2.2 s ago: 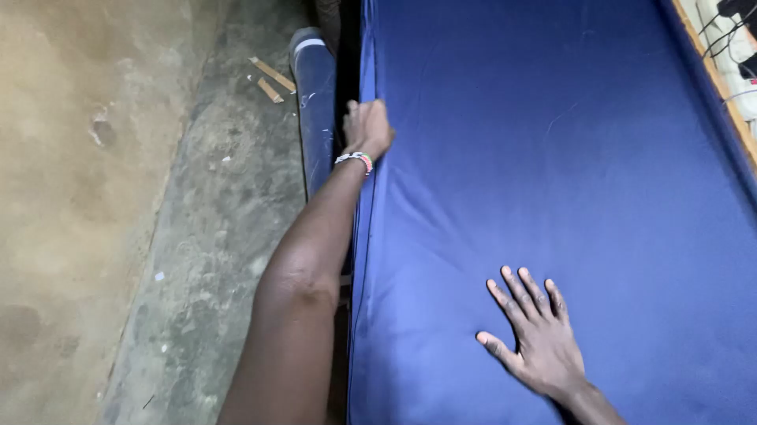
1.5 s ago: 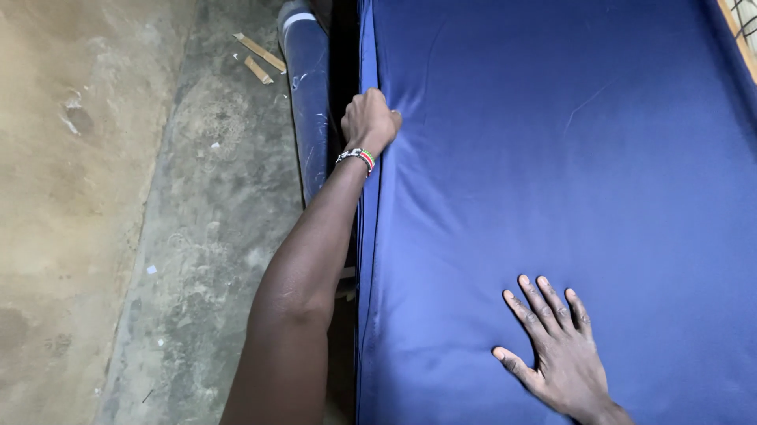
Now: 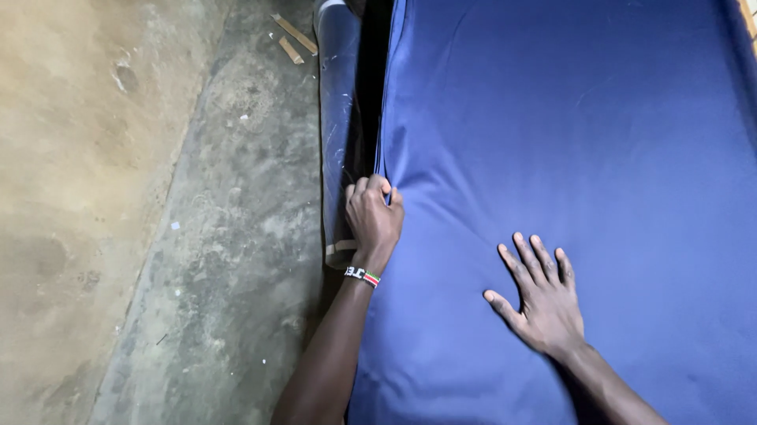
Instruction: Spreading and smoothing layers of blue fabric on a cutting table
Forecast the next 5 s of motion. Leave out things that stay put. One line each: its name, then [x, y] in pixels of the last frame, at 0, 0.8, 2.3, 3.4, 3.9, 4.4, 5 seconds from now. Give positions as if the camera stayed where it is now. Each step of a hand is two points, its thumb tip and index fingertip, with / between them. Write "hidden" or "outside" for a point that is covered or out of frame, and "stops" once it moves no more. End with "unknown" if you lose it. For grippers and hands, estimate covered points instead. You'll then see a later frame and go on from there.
blue fabric layer: [562, 177] [543, 198] stops
left hand: [393, 193]/[389, 193] [381, 254]/[376, 229] [664, 335]/[635, 284] [446, 340]/[414, 294] [379, 326]/[358, 285] [371, 314]/[354, 277] [213, 358]/[221, 347]
right hand: [489, 296]/[502, 246] [486, 302]/[499, 255] outside outside unknown

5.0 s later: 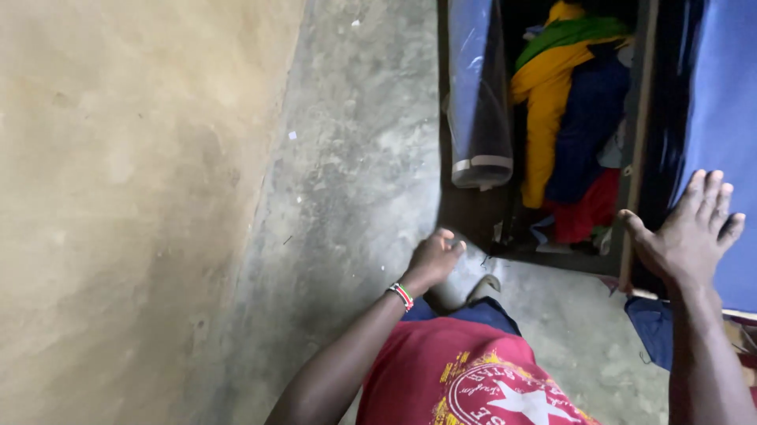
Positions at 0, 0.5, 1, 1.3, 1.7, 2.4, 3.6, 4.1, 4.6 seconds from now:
blue fabric sheet: hidden hidden hidden hidden [456, 163] [468, 87] [453, 119] [469, 114] [510, 100]
left hand: [463, 244]/[453, 238] [481, 253]/[479, 258] [712, 227]/[724, 202] [552, 204]/[546, 184] [326, 100]/[370, 86] [466, 213]/[463, 186] [339, 216]/[343, 220] [373, 208]/[365, 195] [494, 181]/[491, 187]
right hand: [623, 214]/[703, 174] [645, 219]/[723, 193] [631, 239]/[701, 198] [625, 230]/[699, 196] [601, 112]/[587, 97] [503, 182]/[488, 188] [502, 209]/[554, 181] [517, 251]/[511, 252] [490, 266]/[486, 270]

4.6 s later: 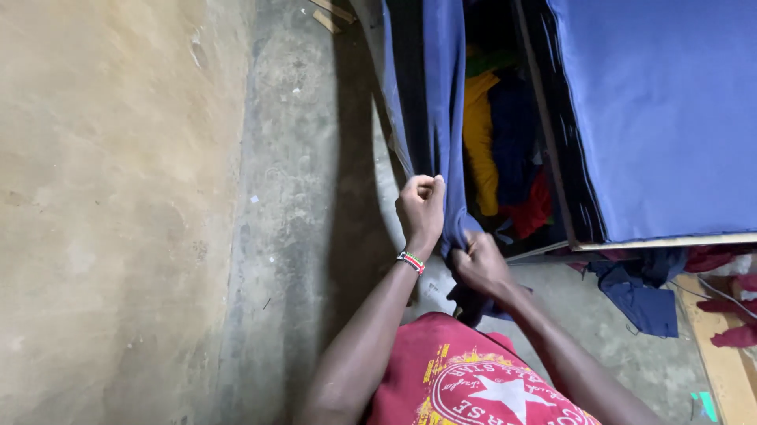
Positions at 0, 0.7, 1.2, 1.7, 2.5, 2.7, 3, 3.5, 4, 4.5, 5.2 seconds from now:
blue fabric sheet: [432, 112] [449, 138] [466, 139] [455, 136] [439, 111] [443, 112] [430, 120] [425, 129] [417, 110] [441, 130] [447, 138]
left hand: [438, 180]/[438, 187] [450, 235]/[446, 227] [471, 229]/[464, 225] [463, 209]/[451, 214] [427, 176]/[429, 175] [447, 188]/[442, 181] [324, 232]/[306, 229] [375, 208]/[353, 184] [452, 164]/[422, 165] [433, 180]/[433, 182] [454, 198]/[449, 218]
right hand: [457, 255]/[454, 260] [484, 264]/[482, 268] [472, 254]/[485, 265] [464, 244]/[483, 240] [461, 195]/[465, 211] [492, 180]/[488, 193] [599, 145]/[578, 147] [496, 180]/[505, 187] [437, 195]/[443, 196] [500, 219]/[498, 227] [461, 215]/[469, 215]

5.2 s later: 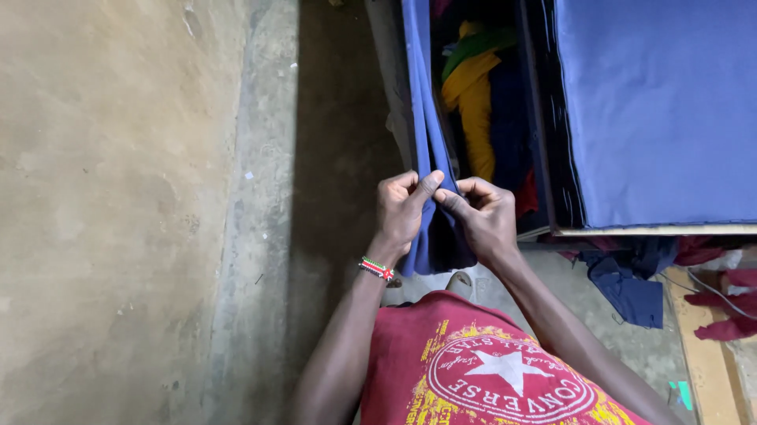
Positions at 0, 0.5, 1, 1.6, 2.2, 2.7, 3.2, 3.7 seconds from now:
blue fabric sheet: [426, 112] [433, 116] [421, 119] [421, 113] [413, 116] [409, 117] [408, 103] [412, 90]
left hand: [431, 174]/[425, 194] [441, 185]/[439, 198] [428, 194]/[432, 200] [435, 204]/[430, 209] [428, 211]/[428, 223] [420, 209]/[425, 224] [440, 194]/[434, 210] [417, 182]/[408, 184]
right hand: [436, 191]/[445, 192] [443, 202]/[448, 198] [437, 219]/[437, 218] [436, 226]/[444, 223] [431, 226]/[435, 221] [423, 227]/[425, 220] [441, 194]/[421, 175] [423, 167]/[424, 170]

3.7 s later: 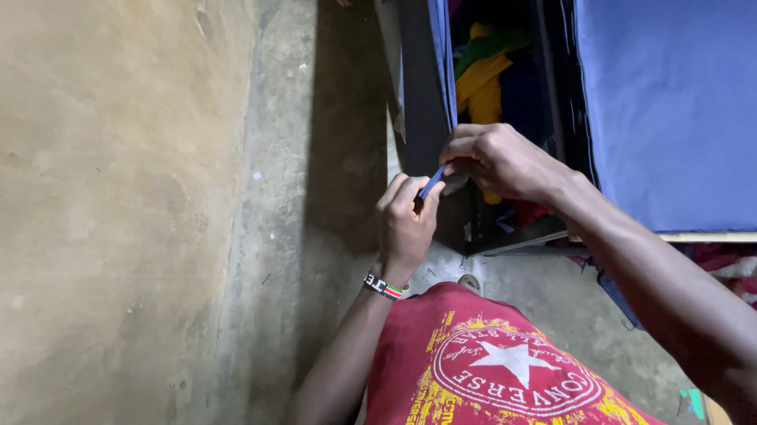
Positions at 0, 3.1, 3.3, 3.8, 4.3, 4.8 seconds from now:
blue fabric sheet: [435, 89] [417, 64] [495, 68] [651, 85] [729, 69] outside
left hand: [439, 182]/[429, 184] [110, 181]/[88, 194] [209, 184]/[202, 191] [399, 225]/[394, 220] [488, 184]/[490, 187] [552, 162]/[555, 168]
right hand: [445, 167]/[446, 169] [658, 93]/[651, 116] [726, 95]/[710, 110] outside outside outside

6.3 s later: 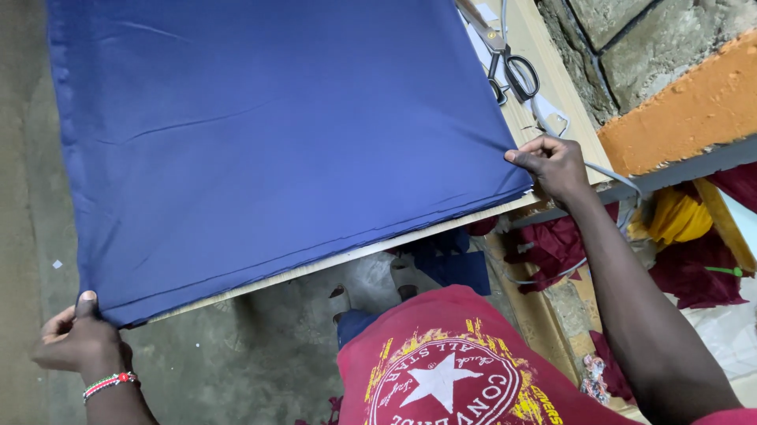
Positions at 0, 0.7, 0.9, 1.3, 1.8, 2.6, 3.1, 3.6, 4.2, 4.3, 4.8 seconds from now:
blue fabric sheet: [284, 130] [288, 134] [290, 136] [292, 138] [292, 143] [295, 149] [299, 154] [298, 153] [305, 158] [304, 158] [298, 152]
left hand: [88, 292]/[80, 306] [93, 303]/[86, 316] [93, 303]/[85, 314] [93, 305]/[83, 315] [97, 307]/[84, 317] [100, 309]/[87, 321] [102, 311]/[90, 324] [102, 313]/[89, 331] [104, 309]/[96, 314] [104, 308]/[87, 311] [205, 182]/[166, 169]
right hand: [507, 156]/[517, 157] [513, 158]/[523, 158] [513, 159]/[524, 159] [515, 158]/[527, 160] [516, 159]/[527, 159] [515, 158]/[530, 162] [518, 158]/[533, 162] [520, 160]/[534, 162] [518, 164]/[531, 168] stops

